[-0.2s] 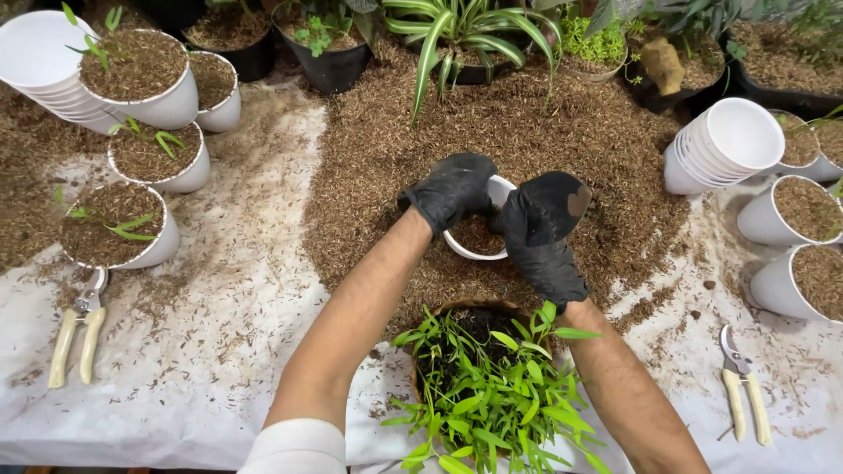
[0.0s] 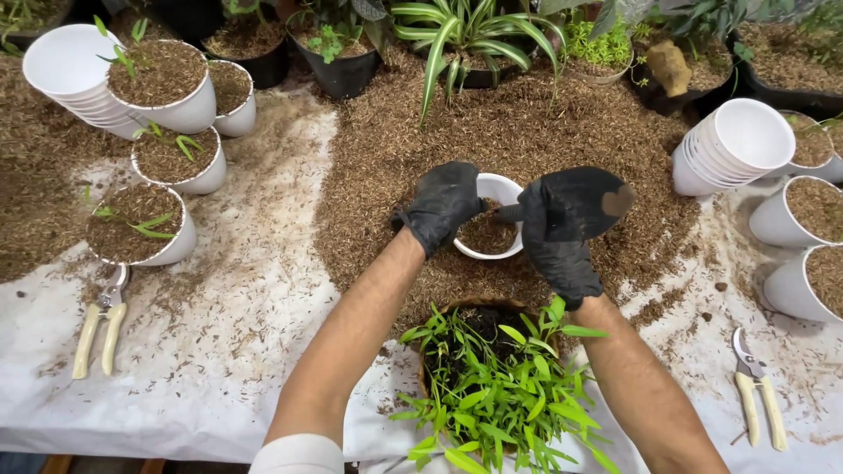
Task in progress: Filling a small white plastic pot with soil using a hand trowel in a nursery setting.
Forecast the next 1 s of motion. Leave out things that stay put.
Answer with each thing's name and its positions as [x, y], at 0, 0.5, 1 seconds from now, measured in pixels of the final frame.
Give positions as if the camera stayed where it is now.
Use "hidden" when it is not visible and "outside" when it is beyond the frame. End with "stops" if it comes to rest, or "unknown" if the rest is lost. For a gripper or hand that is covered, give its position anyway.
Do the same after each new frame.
black hand trowel: [572, 204] [549, 213] [578, 191]

